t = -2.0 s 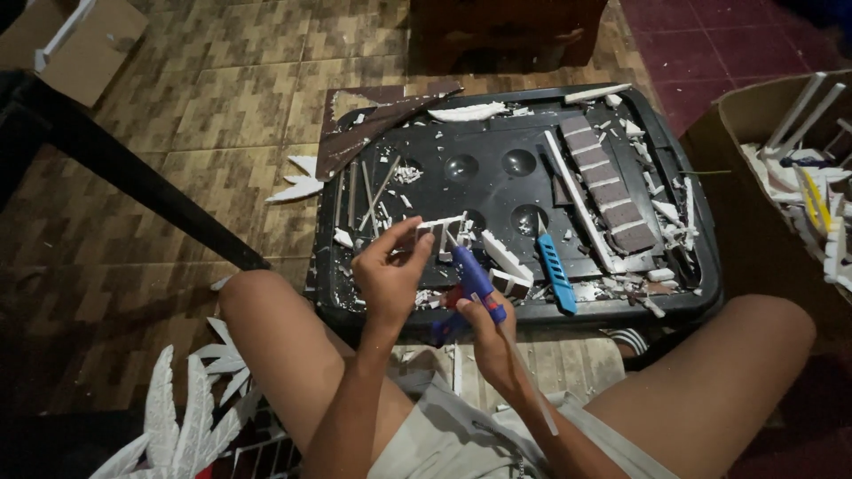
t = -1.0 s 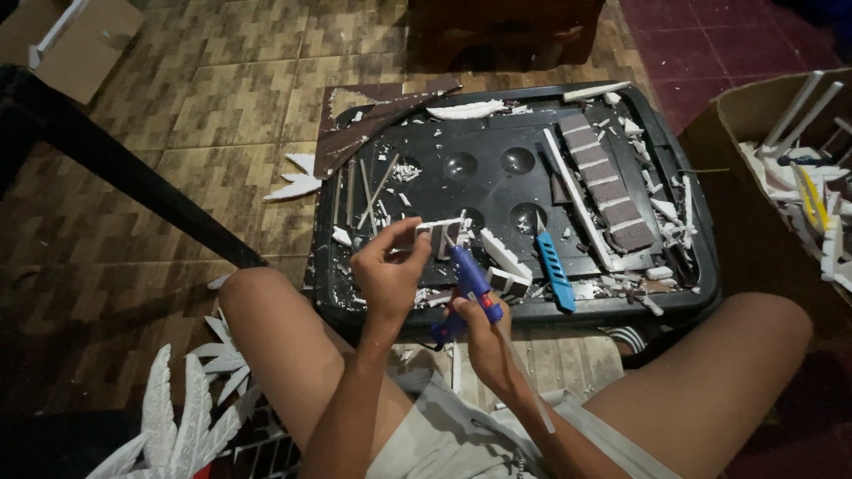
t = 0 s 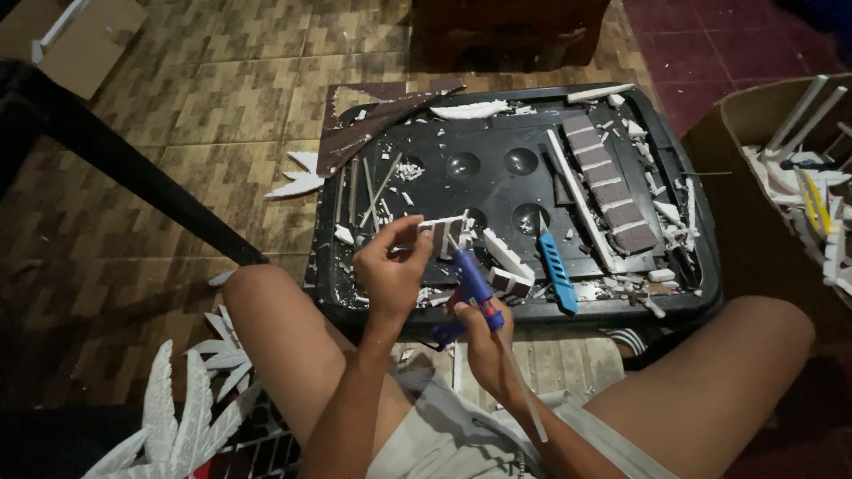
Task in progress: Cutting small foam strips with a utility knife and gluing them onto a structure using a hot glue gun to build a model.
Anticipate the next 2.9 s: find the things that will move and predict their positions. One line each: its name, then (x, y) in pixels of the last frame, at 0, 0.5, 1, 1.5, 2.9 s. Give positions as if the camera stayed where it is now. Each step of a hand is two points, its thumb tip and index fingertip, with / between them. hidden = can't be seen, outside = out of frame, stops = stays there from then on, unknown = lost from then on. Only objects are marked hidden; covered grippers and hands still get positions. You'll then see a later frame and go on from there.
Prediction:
small brown foam piece with white stripes: (442, 234) (439, 233) (443, 237) (443, 238) (423, 252)
left hand: (426, 238)/(420, 219) (424, 237)/(417, 219) (428, 236)/(422, 222) (430, 236)/(425, 222) (405, 251)/(400, 246)
right hand: (463, 309)/(449, 299) (461, 309)/(450, 303) (459, 302)/(449, 298) (454, 307)/(448, 311) (457, 292)/(457, 303)

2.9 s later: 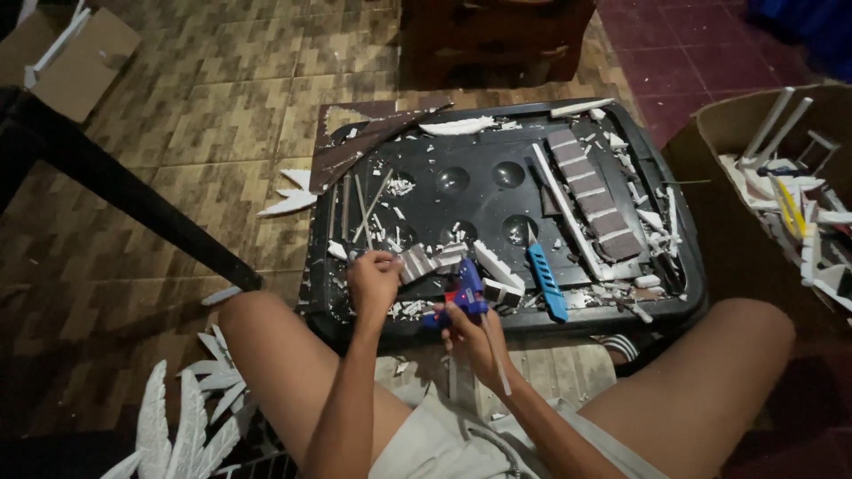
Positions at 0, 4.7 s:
blue hot glue gun: (469, 290) (453, 306)
left hand: (397, 263)/(391, 258) (517, 251)/(495, 198)
right hand: (448, 303)/(448, 313) outside

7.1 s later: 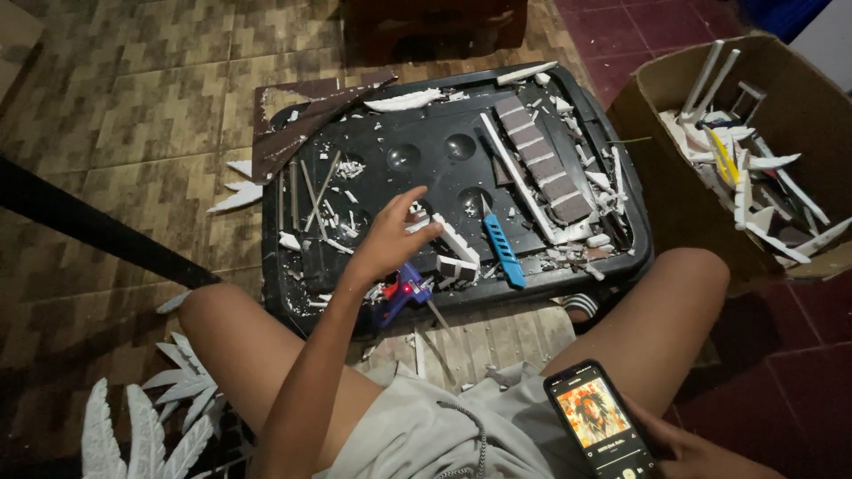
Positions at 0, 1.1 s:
right hand: (653, 470)/(621, 397) (634, 461)/(618, 377)

